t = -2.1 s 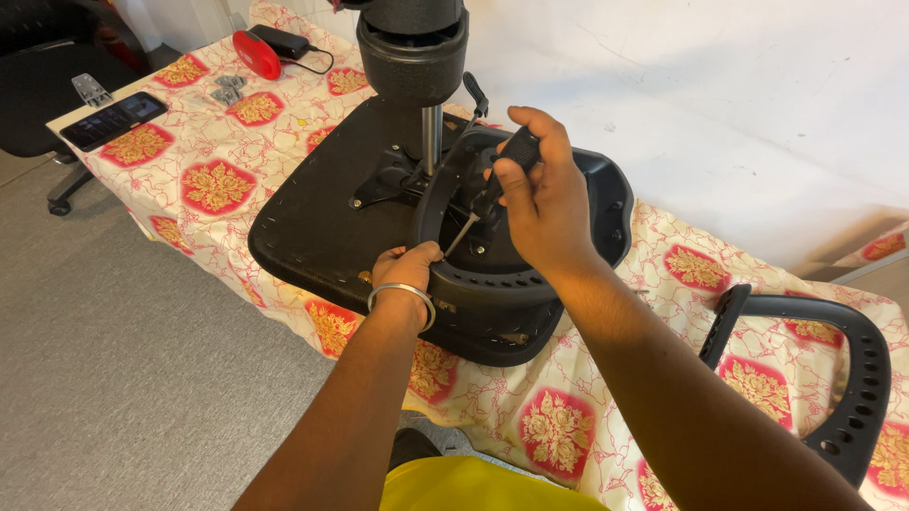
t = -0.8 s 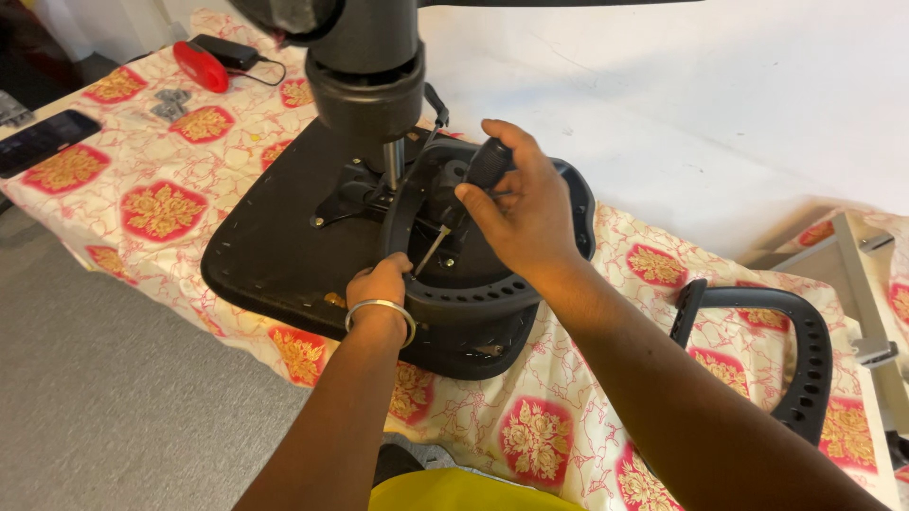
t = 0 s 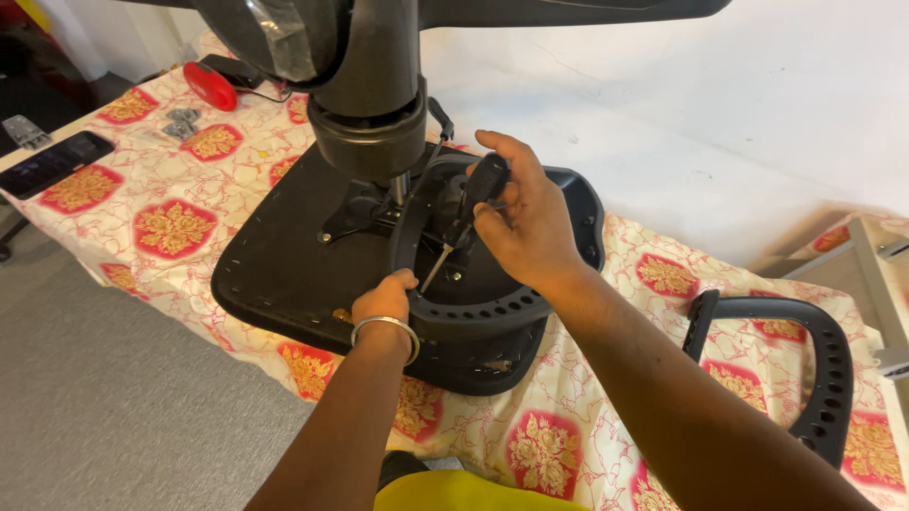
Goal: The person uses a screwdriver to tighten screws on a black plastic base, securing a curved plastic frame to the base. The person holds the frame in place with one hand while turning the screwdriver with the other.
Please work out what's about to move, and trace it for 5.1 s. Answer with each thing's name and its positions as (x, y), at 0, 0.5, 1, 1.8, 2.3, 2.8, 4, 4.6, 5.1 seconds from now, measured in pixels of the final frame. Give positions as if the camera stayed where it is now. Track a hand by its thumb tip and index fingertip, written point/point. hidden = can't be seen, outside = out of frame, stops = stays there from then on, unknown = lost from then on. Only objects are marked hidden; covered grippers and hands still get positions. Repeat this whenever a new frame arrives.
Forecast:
black-handled screwdriver: (463, 221) (462, 221) (464, 223) (454, 227) (435, 238) (432, 237) (434, 239) (435, 237) (450, 234)
curved black plastic armrest frame: (477, 314) (478, 312) (479, 312) (472, 314) (456, 316) (456, 318) (458, 318) stops
right hand: (482, 209)/(485, 140) (472, 209)/(470, 144) (465, 209)/(482, 152) (468, 217)/(474, 143) (454, 227)/(474, 165) (441, 216)/(462, 164) (441, 221)/(468, 167) (448, 226)/(460, 152) (462, 234)/(475, 169)

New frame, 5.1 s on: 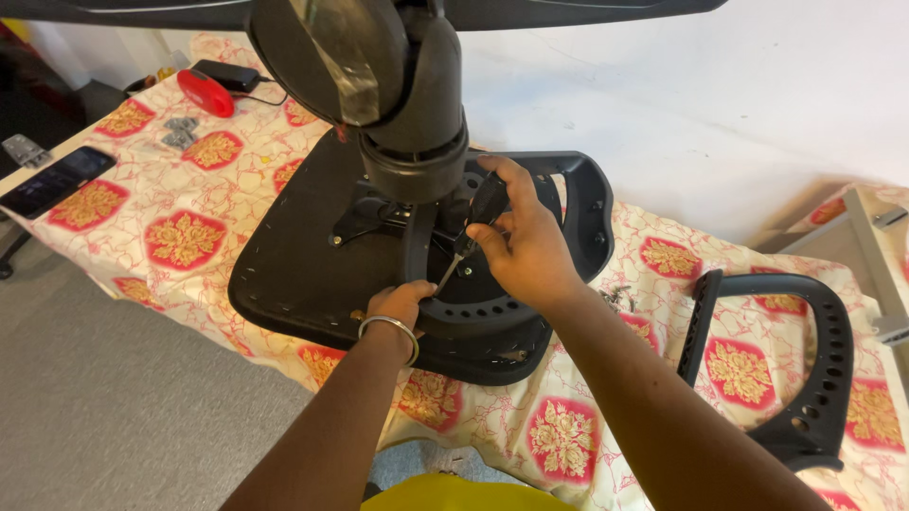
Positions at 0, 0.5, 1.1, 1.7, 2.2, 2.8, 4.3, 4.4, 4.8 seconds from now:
curved black plastic armrest frame: (483, 311) (480, 311) (482, 310) (480, 309) (481, 307) (478, 310) (473, 313) (473, 313) (463, 314)
left hand: (430, 283)/(426, 289) (431, 282)/(428, 287) (433, 281)/(428, 291) (431, 282)/(426, 290) (430, 281)/(427, 288) (427, 283)/(425, 288) (425, 286)/(407, 280) stops
right hand: (482, 234)/(492, 169) (477, 240)/(482, 167) (474, 242)/(474, 168) (486, 231)/(483, 164) (486, 233)/(482, 169) (461, 244)/(472, 188) (468, 239)/(471, 178) (466, 239)/(470, 178) (454, 238)/(464, 173)

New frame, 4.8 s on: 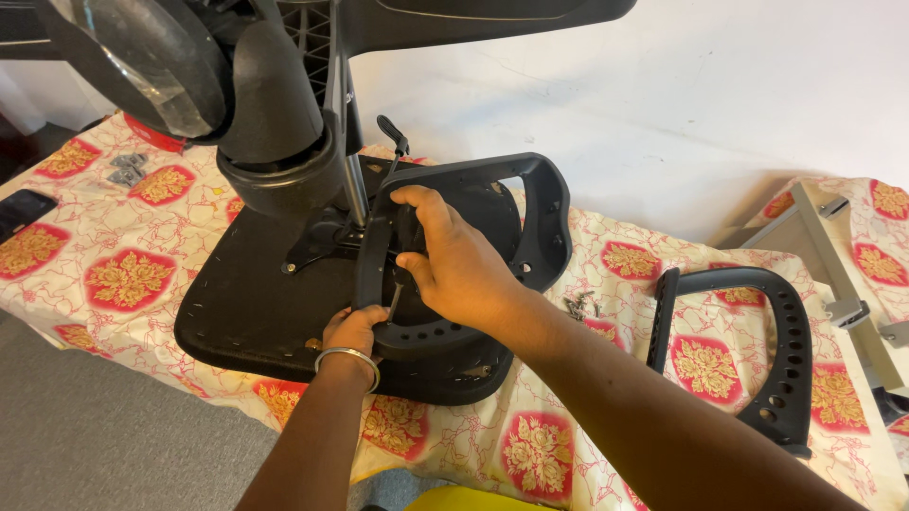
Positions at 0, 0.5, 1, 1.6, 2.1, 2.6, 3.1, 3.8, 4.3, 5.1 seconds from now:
black-handled screwdriver: (405, 258) (405, 259) (408, 261) (410, 260) (402, 257) (387, 255) (406, 258) (423, 252) (429, 253) (413, 263)
curved black plastic armrest frame: (428, 334) (426, 334) (426, 334) (428, 332) (429, 334) (421, 332) (433, 334) (446, 330) stops
right hand: (396, 256)/(399, 189) (402, 260)/(409, 193) (405, 261)/(408, 193) (402, 261)/(408, 192) (398, 261)/(406, 199) (388, 257)/(397, 194) (402, 255)/(415, 191) (412, 245)/(423, 188) (433, 251)/(412, 188) (424, 262)/(418, 213)

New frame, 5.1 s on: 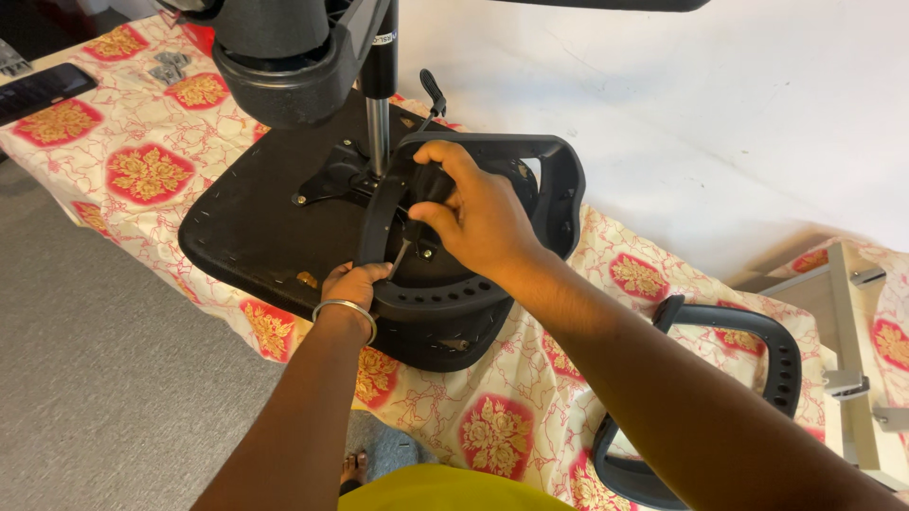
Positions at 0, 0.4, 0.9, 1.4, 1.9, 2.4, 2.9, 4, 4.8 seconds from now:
right hand: (429, 219)/(436, 170) (421, 209)/(413, 161) (420, 203)/(391, 157) (406, 205)/(392, 154) (401, 213)/(394, 158) (424, 226)/(428, 179) (423, 226)/(416, 181) (410, 200)/(424, 140) (430, 223)/(447, 160)

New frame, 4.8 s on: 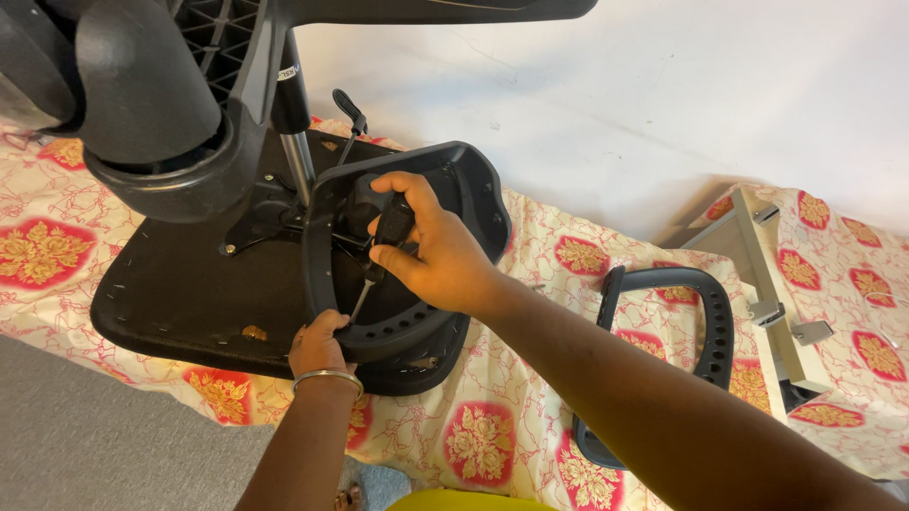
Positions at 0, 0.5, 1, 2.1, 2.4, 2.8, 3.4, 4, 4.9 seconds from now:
black-handled screwdriver: (381, 255) (367, 260) (369, 261) (375, 259) (378, 258) (365, 268) (354, 264) stops
right hand: (376, 257)/(381, 190) (362, 263)/(363, 193) (365, 265)/(367, 195) (373, 269)/(375, 198) (375, 269)/(377, 198) (371, 272)/(347, 220) (347, 271)/(331, 212) (344, 270)/(332, 206) (355, 269)/(334, 206)

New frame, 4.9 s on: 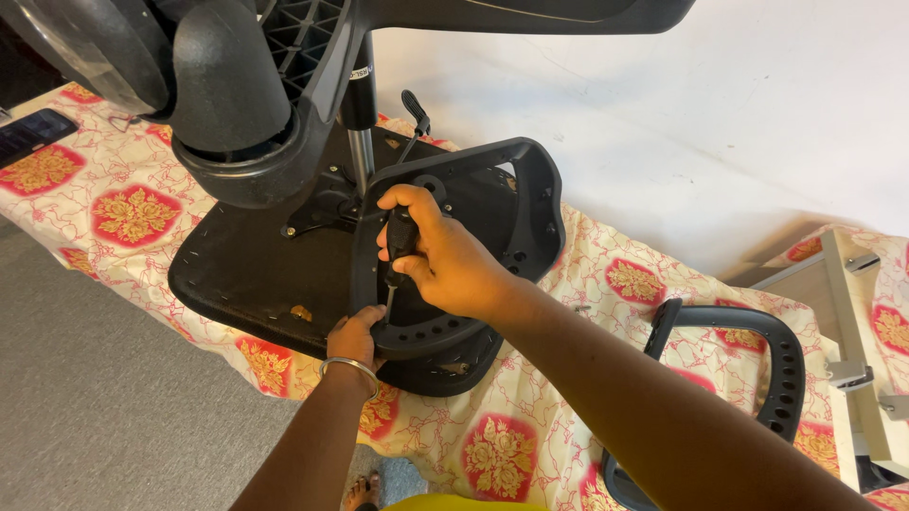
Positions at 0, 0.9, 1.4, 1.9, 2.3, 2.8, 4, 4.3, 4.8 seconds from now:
black-handled screwdriver: (396, 261) (394, 270) (408, 260) (394, 272) (392, 272) (385, 273) (378, 271) (385, 271) (386, 268)
right hand: (395, 267)/(383, 205) (394, 269)/(377, 236) (406, 250)/(408, 206) (407, 276)/(380, 236) (389, 270)/(378, 228) (391, 286)/(348, 231) (386, 275)/(348, 244) (391, 266)/(369, 238) (375, 252)/(366, 201)

